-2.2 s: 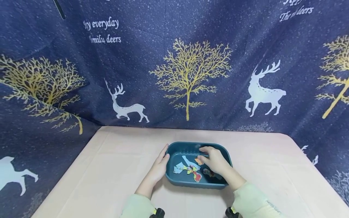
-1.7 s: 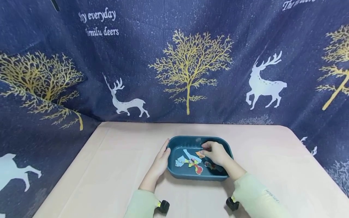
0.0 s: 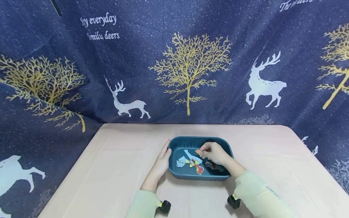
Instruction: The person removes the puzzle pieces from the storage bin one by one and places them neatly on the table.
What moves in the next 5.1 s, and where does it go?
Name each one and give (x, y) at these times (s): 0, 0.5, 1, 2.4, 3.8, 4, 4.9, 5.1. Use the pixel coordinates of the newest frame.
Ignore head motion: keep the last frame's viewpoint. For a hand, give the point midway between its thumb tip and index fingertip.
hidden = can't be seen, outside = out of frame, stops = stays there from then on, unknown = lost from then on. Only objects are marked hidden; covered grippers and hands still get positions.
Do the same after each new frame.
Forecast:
small orange puzzle piece: (200, 152) (200, 148) (205, 145) (233, 144) (239, 149) (240, 149) hidden hidden
right hand: (201, 153) (201, 148) (206, 145) (235, 140) (245, 144) (246, 145) (236, 139) (229, 138)

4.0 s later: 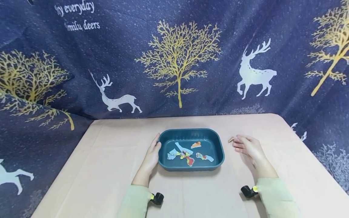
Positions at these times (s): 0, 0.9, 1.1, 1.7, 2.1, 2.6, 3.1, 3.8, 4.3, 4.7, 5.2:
long light blue puzzle piece with red markings: (204, 157) (204, 157) (204, 157) (204, 157) (204, 157) (204, 157) (200, 157) (198, 151) (204, 144) (210, 140) (218, 138)
right hand: (238, 136) (227, 130) (221, 130) (200, 138) (194, 147) (195, 154) (197, 156) (196, 144) (204, 135) (215, 132) (225, 133)

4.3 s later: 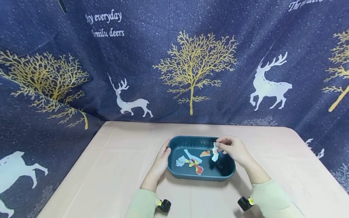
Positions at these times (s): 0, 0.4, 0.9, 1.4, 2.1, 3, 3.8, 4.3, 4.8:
long light blue puzzle piece with red markings: (215, 152) (222, 148) (230, 147) (242, 144) (255, 143) (259, 149) (258, 150) (258, 149) (255, 151)
right hand: (216, 143) (227, 141) (237, 143) (249, 141) (262, 141) (266, 147) (265, 148) (269, 149) (272, 147)

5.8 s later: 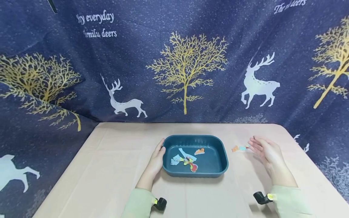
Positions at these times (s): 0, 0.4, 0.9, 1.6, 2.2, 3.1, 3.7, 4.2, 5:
right hand: (255, 137) (250, 137) (238, 136) (218, 137) (200, 140) (199, 149) (198, 152) (199, 156) (198, 150)

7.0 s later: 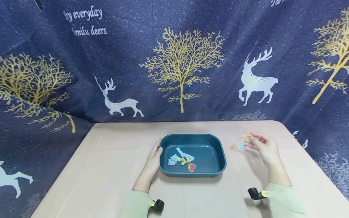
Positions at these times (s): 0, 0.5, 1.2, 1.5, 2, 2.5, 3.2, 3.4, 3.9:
tapered orange puzzle piece: (245, 138) (256, 140) (262, 143) stops
right hand: (251, 136) (262, 138) (267, 141) (268, 143) (268, 142) (269, 141) stops

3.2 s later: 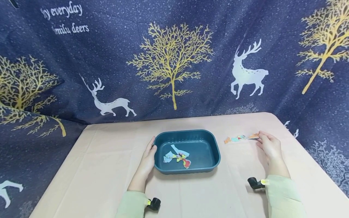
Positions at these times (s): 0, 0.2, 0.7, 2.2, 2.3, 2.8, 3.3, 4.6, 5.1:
right hand: (261, 133) (261, 132) (262, 132) (236, 124) (231, 124) (211, 127) (194, 134) (181, 154) (180, 155)

